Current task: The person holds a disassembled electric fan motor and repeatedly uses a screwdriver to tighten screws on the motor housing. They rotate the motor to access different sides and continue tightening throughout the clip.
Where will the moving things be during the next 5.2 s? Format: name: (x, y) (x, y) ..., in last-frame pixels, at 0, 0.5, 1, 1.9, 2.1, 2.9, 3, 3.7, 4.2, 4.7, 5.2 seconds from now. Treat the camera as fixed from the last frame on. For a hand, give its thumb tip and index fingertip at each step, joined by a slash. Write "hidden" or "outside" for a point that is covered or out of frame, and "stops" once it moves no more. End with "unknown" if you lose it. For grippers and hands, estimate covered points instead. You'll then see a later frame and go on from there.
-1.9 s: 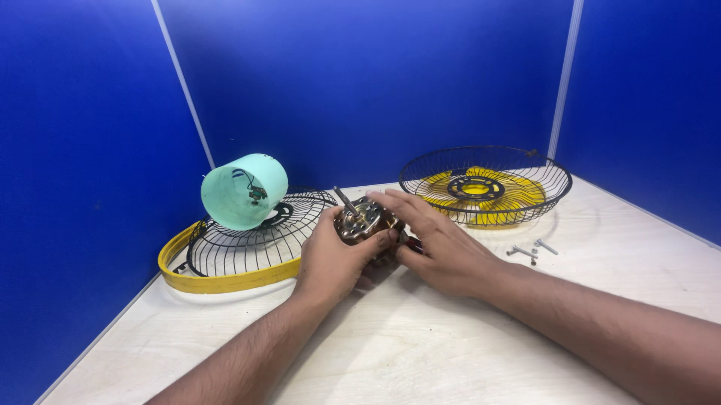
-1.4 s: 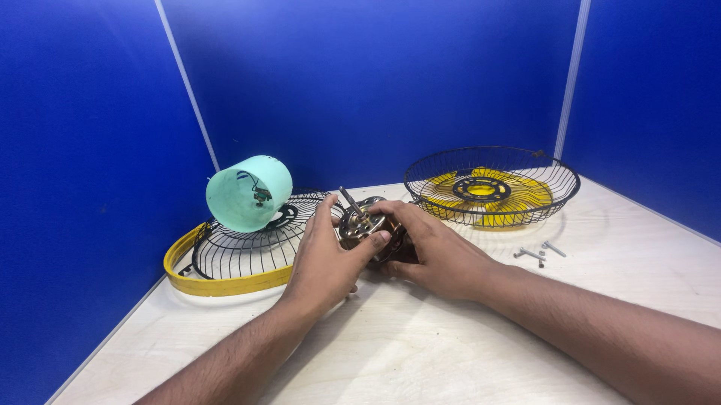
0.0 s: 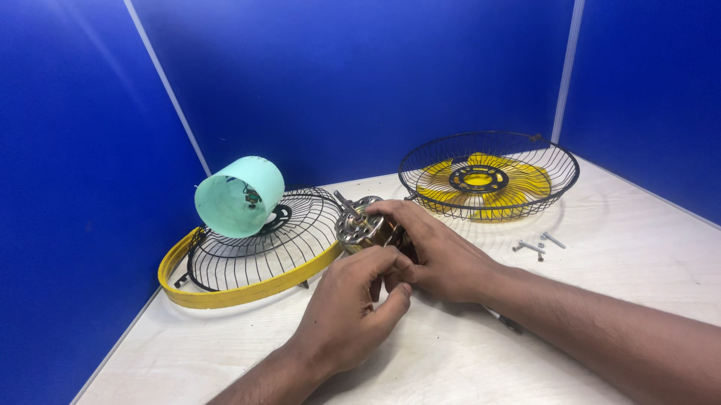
metal fan motor: (368, 232) (365, 227) (365, 222) (366, 227) (369, 228) (371, 228) (371, 227) (371, 225) (373, 223) (374, 223) (377, 217)
left hand: (404, 290)/(407, 284) (416, 297)/(426, 287) (418, 331)/(436, 307) (409, 320)/(420, 292) (410, 327)/(423, 295) (413, 335)/(426, 288) (412, 334)/(425, 288) (411, 336)/(425, 285) (413, 337)/(429, 281) (415, 338)/(430, 279) (402, 301)/(405, 262)
right hand: (381, 265)/(364, 206) (392, 269)/(360, 203) (382, 262)/(361, 202) (381, 262)/(361, 204) (383, 261)/(365, 205) (385, 261)/(369, 201) (386, 260)/(369, 200) (387, 259)/(370, 200) (391, 255)/(373, 199) (393, 255)/(373, 199) (389, 246)/(376, 192)

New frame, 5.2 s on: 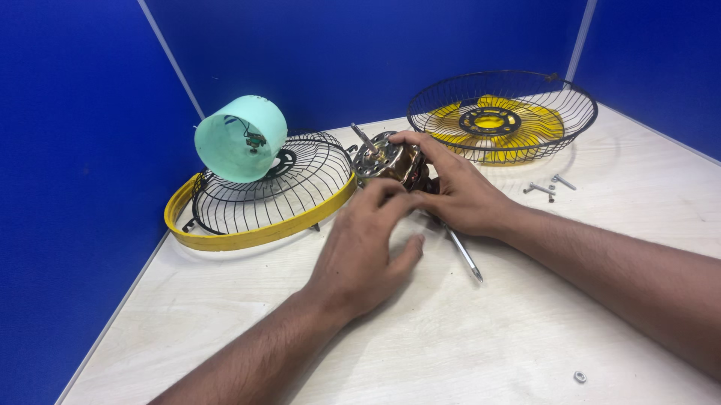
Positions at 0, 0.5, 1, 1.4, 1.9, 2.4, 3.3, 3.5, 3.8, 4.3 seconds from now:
mint green motor cover: (240, 138) (238, 134) (254, 139) (254, 139) (256, 139) (246, 144) stops
left hand: (416, 244)/(420, 208) (337, 210)/(317, 138) (337, 210)/(320, 163) (339, 215)/(316, 163) (338, 213)/(318, 163) (335, 215)/(320, 161) (533, 382)/(546, 308) (473, 283)/(474, 233) (430, 222)/(432, 179) (392, 207)/(354, 148)
right hand: (402, 194)/(389, 138) (407, 189)/(402, 127) (417, 186)/(422, 121) (451, 168)/(450, 122) (456, 152)/(451, 141) (454, 154)/(450, 145) (450, 161)/(437, 132) (448, 161)/(435, 135) (448, 154)/(430, 140) (433, 165)/(416, 135)

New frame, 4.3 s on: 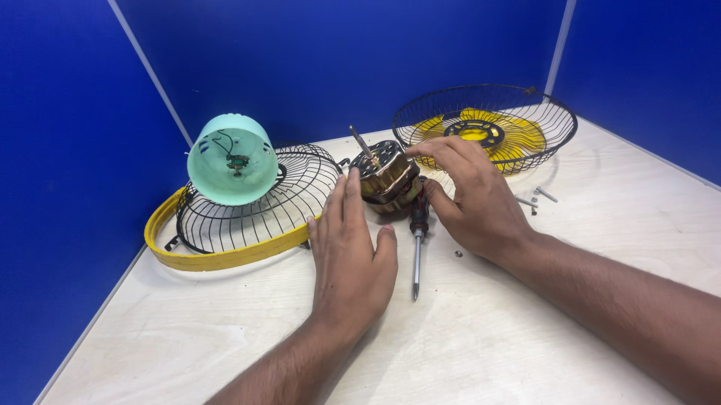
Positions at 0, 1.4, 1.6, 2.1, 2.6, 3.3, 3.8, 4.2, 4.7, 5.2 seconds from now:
metal fan motor: (386, 177) (386, 177) (386, 177) (393, 176) (404, 175) (372, 179) (379, 161) (394, 165) (386, 179) (385, 171)
mint green motor cover: (232, 160) (232, 160) (232, 160) (242, 158) (259, 181) stops
left hand: (387, 228)/(347, 169) (381, 249)/(338, 191) (379, 247)/(338, 190) (312, 196)/(287, 152) (419, 188)/(356, 134) (373, 160)/(357, 157) (367, 129)/(363, 148) (375, 126)/(381, 147) (389, 156)/(372, 155) (357, 149)/(375, 154)
right hand: (427, 185)/(411, 155) (428, 190)/(422, 145) (424, 190)/(416, 146) (410, 200)/(407, 143) (413, 211)/(422, 147) (414, 216)/(414, 162) (389, 211)/(410, 136) (405, 193)/(417, 150) (397, 211)/(413, 157) (398, 193)/(405, 142)

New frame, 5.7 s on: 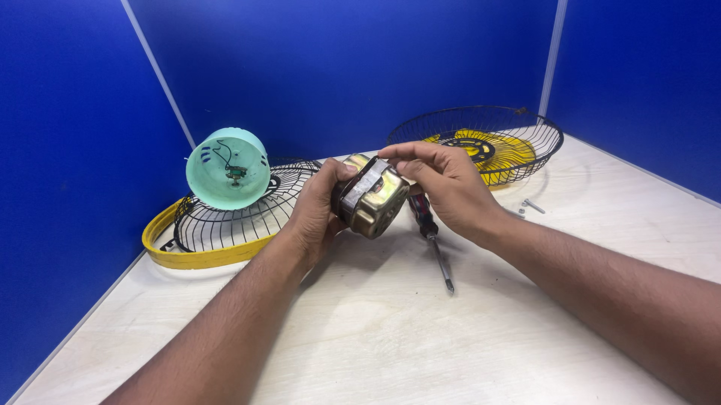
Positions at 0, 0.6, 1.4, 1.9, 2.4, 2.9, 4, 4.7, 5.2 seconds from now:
metal fan motor: (370, 196) (364, 204) (369, 212) stops
left hand: (348, 168)/(362, 174) (342, 169)/(368, 181) (353, 176)/(367, 192) (355, 178)/(370, 192) (355, 178)/(368, 190) (355, 178)/(369, 191) (359, 179)/(372, 194) (363, 180)/(364, 176) (391, 194)/(357, 169)
right hand: (399, 164)/(378, 156) (383, 179)/(360, 162) (394, 187)/(369, 175) (404, 186)/(383, 163) (398, 195)/(377, 173) (397, 192)/(375, 173) (410, 172)/(392, 154) (490, 223)/(487, 219) (409, 212)/(414, 177)

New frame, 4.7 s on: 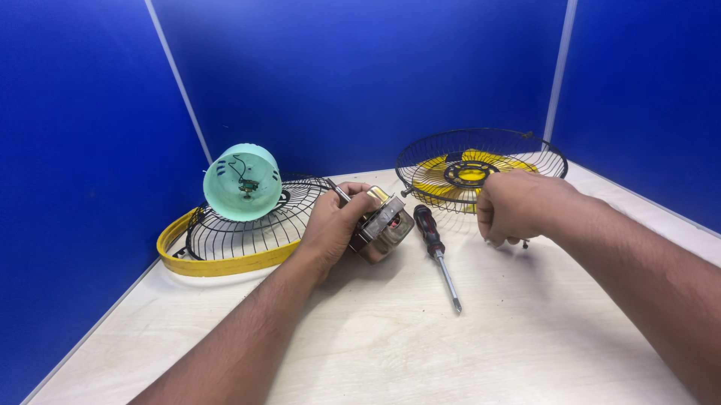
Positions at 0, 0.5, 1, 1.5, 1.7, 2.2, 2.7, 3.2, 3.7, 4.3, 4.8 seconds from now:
metal fan motor: (379, 225) (379, 227) (378, 223) (375, 226) (371, 227) (375, 226) (380, 226) (380, 226) (373, 219) (364, 193) (377, 201)
red and black screwdriver: (437, 252) (437, 252) (437, 252) (437, 252) (430, 247) (455, 171) (447, 144) (433, 146) (448, 199) (446, 249) (446, 249)
left hand: (374, 199)/(375, 195) (401, 214)/(368, 188) (370, 196)/(365, 195) (377, 206)/(365, 199) (372, 201)/(368, 191) (374, 201)/(368, 195) (380, 204)/(370, 194) (380, 204)/(370, 192) (391, 232)/(364, 190) (361, 169)/(369, 186) (379, 177)/(373, 188)
right hand: (498, 245)/(495, 241) (419, 232)/(424, 198) (393, 260)/(407, 209) (409, 251)/(411, 193) (419, 252)/(427, 204) (444, 148)/(428, 142) (448, 135)/(452, 115) (433, 138)/(441, 118) (434, 189)/(439, 158) (421, 224)/(425, 191) (389, 200)/(389, 174)

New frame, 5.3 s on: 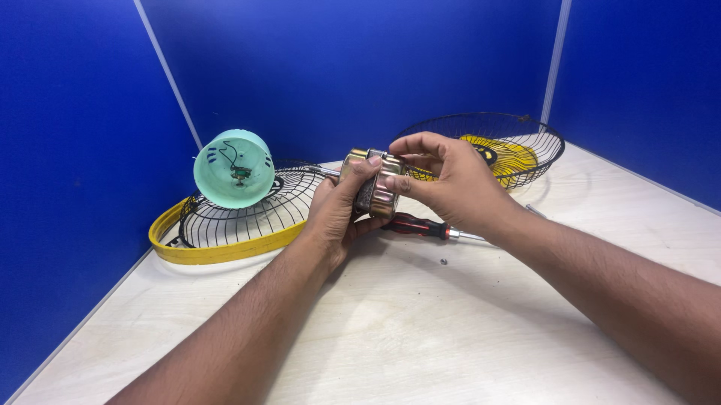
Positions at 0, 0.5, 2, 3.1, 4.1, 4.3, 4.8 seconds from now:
metal fan motor: (373, 185) (374, 191) (371, 190) (356, 195) (383, 220) stops
red and black screwdriver: (445, 232) (445, 232) (445, 232) (464, 137) (434, 138) (427, 134) (403, 134)
left hand: (375, 160)/(372, 173) (358, 150)/(382, 177) (348, 150)/(371, 172) (376, 175)/(352, 163) (394, 186)/(381, 191) stops
right hand: (386, 184)/(390, 159) (382, 197)/(388, 176) (374, 191)/(382, 163) (495, 78)/(478, 86) (451, 75)/(444, 77) (420, 81)/(420, 75) (410, 101)/(406, 73)

